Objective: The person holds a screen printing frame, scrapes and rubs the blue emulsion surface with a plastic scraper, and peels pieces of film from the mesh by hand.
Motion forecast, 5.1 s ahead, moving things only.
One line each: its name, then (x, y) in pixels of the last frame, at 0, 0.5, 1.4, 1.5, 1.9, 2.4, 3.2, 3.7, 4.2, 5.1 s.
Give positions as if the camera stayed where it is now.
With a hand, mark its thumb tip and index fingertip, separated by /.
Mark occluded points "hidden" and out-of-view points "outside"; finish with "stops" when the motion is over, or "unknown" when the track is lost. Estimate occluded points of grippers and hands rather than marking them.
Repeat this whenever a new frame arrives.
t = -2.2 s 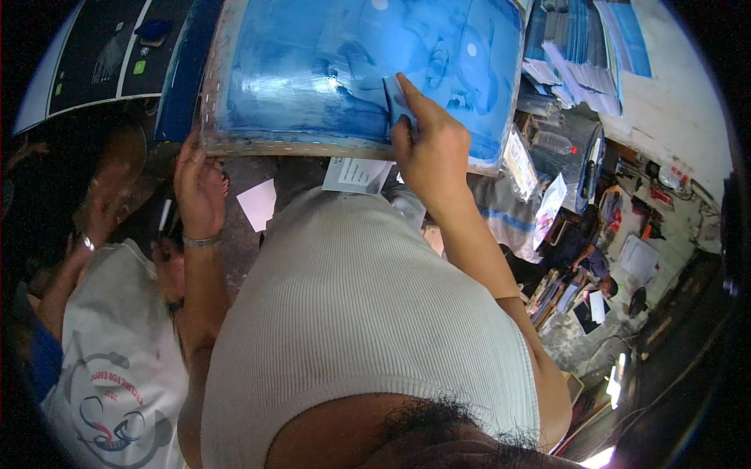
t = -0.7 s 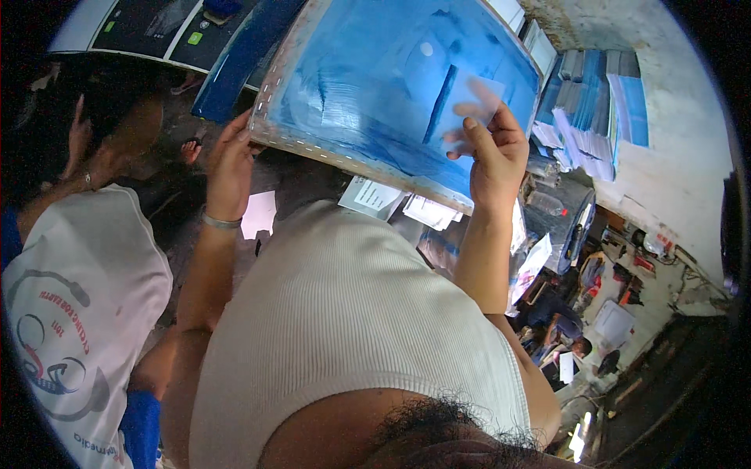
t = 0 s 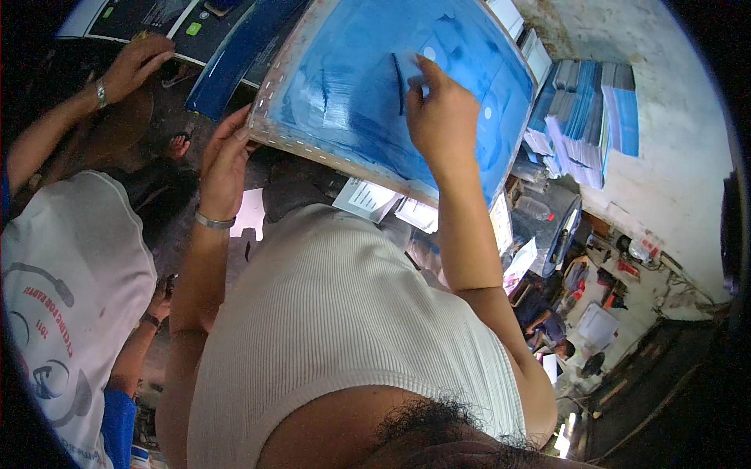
wooden screen printing frame with blue mesh: (401, 94) (400, 92) (398, 95) (397, 94) (416, 93) (429, 117) (444, 111) (440, 108) (427, 97) (392, 101)
translucent plastic scraper card: (410, 82) (404, 75) (340, 111) (361, 104) (523, 146) (564, 225) (530, 212) (522, 198) (521, 202) (453, 66)
left hand: (240, 131)/(253, 108) (240, 130)/(252, 108) (237, 129)/(250, 108) (235, 130)/(249, 110) (223, 127)/(243, 111) (207, 116)/(233, 109) (212, 128)/(238, 114) (217, 124)/(242, 111) (224, 119)/(244, 109) (182, 147)/(208, 132)
right hand: (418, 90)/(419, 62) (415, 85)/(414, 58) (365, 119)/(352, 89) (382, 112)/(372, 83) (526, 151)/(521, 116) (564, 233)/(570, 211) (533, 215)/(536, 198) (522, 201)/(525, 181) (523, 206)/(524, 185) (464, 69)/(454, 47)

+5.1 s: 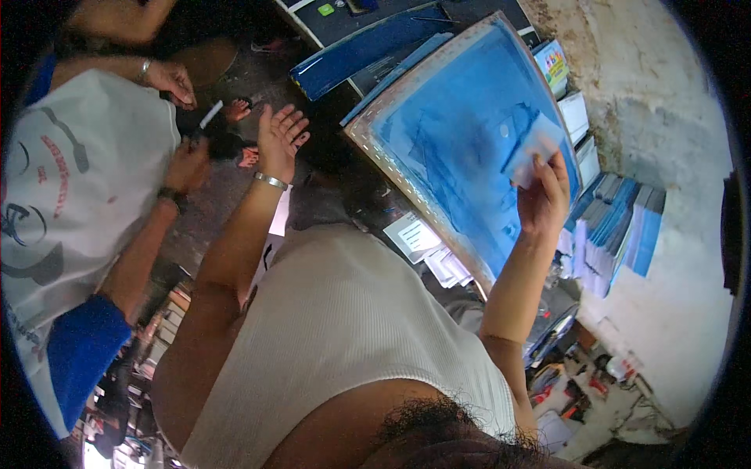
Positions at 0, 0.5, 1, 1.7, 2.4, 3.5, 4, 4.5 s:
translucent plastic scraper card: (533, 149) (405, 28) (382, 36) (354, 63) (361, 55) (364, 58) (366, 70) (369, 73)
left hand: (265, 108)/(292, 108) (270, 113)/(291, 108) (263, 111)/(283, 104) (278, 93)/(293, 85) (270, 94)/(293, 88) (282, 89)/(304, 81) stops
right hand: (541, 155)/(538, 133) (417, 28)/(409, 17) (388, 27)/(384, 18) (365, 48)/(365, 44) (379, 50)/(374, 42) (375, 64)/(378, 62) (380, 77)/(383, 72) (384, 78)/(391, 75)

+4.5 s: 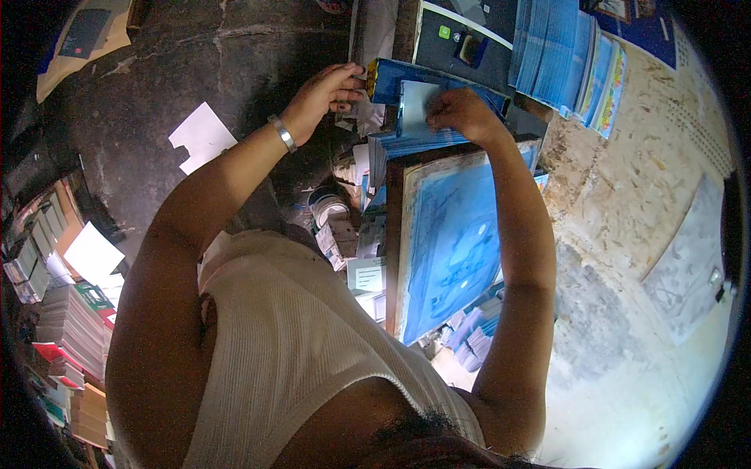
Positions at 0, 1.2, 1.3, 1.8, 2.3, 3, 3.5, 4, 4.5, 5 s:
wooden screen printing frame with blue mesh: (452, 238) (452, 238) (452, 238) (452, 238) (455, 254) (443, 263) (453, 263) (455, 257) (461, 257) (465, 260)
translucent plastic scraper card: (420, 109) (400, 129) (404, 101) (557, 247) (482, 333) (426, 366) (424, 324) (425, 312) (431, 289) (472, 276)
left hand: (347, 66)/(362, 72) (323, 56)/(349, 70) (314, 56)/(341, 70) (332, 120)/(339, 125) (365, 120)/(371, 137) (380, 104)/(385, 120) (381, 113)/(387, 126) (376, 120)/(386, 119) (378, 127)/(387, 124) (384, 134)/(393, 133)
right hand: (430, 124)/(435, 125) (414, 138)/(416, 136) (420, 115)/(420, 112) (579, 250)/(574, 245) (478, 347)/(485, 338) (424, 371)/(429, 365) (424, 332)/(432, 327) (424, 319)/(432, 313) (423, 299)/(436, 289) (469, 286)/(479, 277)

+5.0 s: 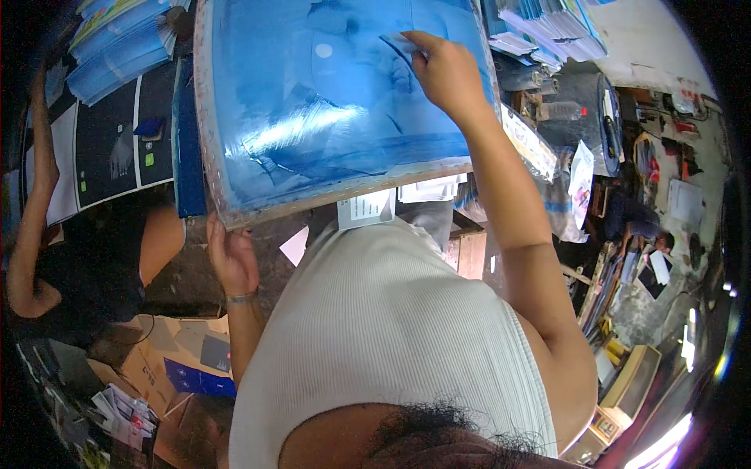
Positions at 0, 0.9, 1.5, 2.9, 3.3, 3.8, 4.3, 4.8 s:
translucent plastic scraper card: (401, 49) (389, 130) (406, 43) (374, 45) (379, 60) (433, 64) (472, 76) (431, 80)
right hand: (417, 55)/(405, 36) (418, 149)/(394, 130) (420, 41)/(413, 24) (404, 46)/(378, 44) (404, 60)/(382, 56) (446, 61)/(427, 47) (481, 76)/(469, 57) (440, 78)/(432, 60)

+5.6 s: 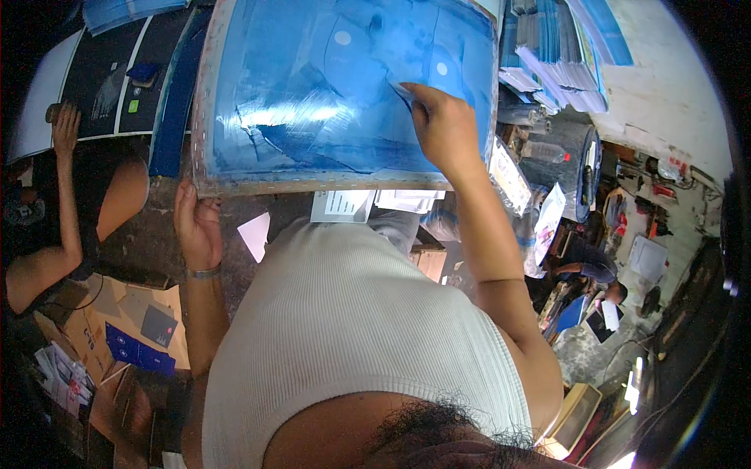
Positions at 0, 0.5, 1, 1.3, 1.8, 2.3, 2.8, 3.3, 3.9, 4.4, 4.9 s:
wooden screen printing frame with blue mesh: (350, 82) (347, 82) (340, 88) (336, 92) (332, 90) (328, 84) (329, 85) (330, 82) (329, 84) (325, 83) (320, 92)
translucent plastic scraper card: (404, 95) (364, 143) (333, 83) (284, 133) (301, 30) (331, 17) (330, 16) outside outside (267, 51) outside
left hand: (187, 189)/(195, 172) (188, 188)/(196, 172) (192, 188)/(198, 171) (192, 185)/(201, 170) (195, 182)/(204, 169) (199, 183)/(206, 169) (200, 187)/(206, 171) (198, 191)/(202, 174) (199, 187)/(205, 171) stops
right hand: (418, 108)/(404, 88) (390, 148)/(369, 128) (361, 93)/(340, 73) (318, 148)/(287, 124) (325, 29)/(297, 15) (362, 7)/(329, 11) (360, 2)/(330, 8) outside outside (290, 47)/(260, 44) outside

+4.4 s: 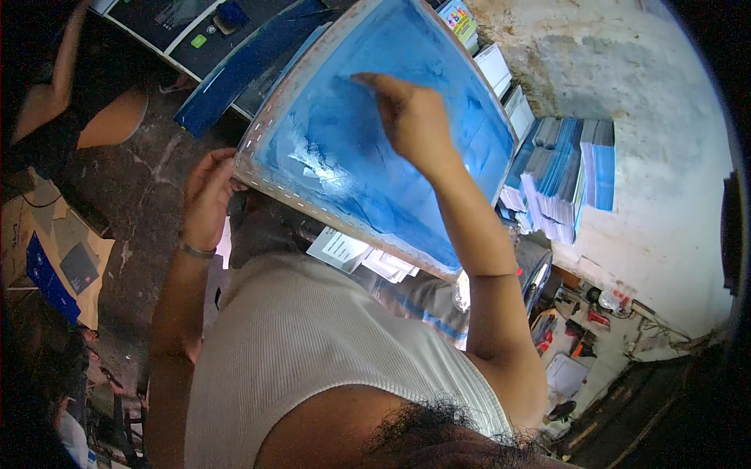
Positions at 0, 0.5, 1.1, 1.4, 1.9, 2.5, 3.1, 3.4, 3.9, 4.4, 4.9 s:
wooden screen printing frame with blue mesh: (385, 141) (379, 146) (381, 144) (382, 151) (393, 149) (374, 152) (369, 154) (366, 153) (372, 153) (379, 151) (386, 148)
translucent plastic scraper card: (365, 86) (392, 33) (308, 190) (415, 183) (384, 201) (416, 227) (467, 251) (459, 239) (460, 233) (447, 225) (451, 197)
left hand: (226, 162)/(236, 151) (230, 161)/(239, 150) (230, 157)/(240, 148) (226, 153)/(240, 145) (217, 152)/(232, 147) (200, 143)/(222, 139) (200, 143)/(218, 141) (194, 143)/(213, 139) (196, 143)/(215, 139) (197, 147)/(217, 138) (202, 148)/(219, 138)
right hand: (384, 96)/(364, 76) (410, 43)/(393, 27) (342, 200)/(315, 187) (428, 201)/(419, 177) (391, 227)/(390, 195) (424, 244)/(427, 220) (471, 263)/(473, 250) (465, 258)/(468, 240) (463, 254)/(463, 235) (455, 250)/(452, 228) (458, 210)/(459, 187)

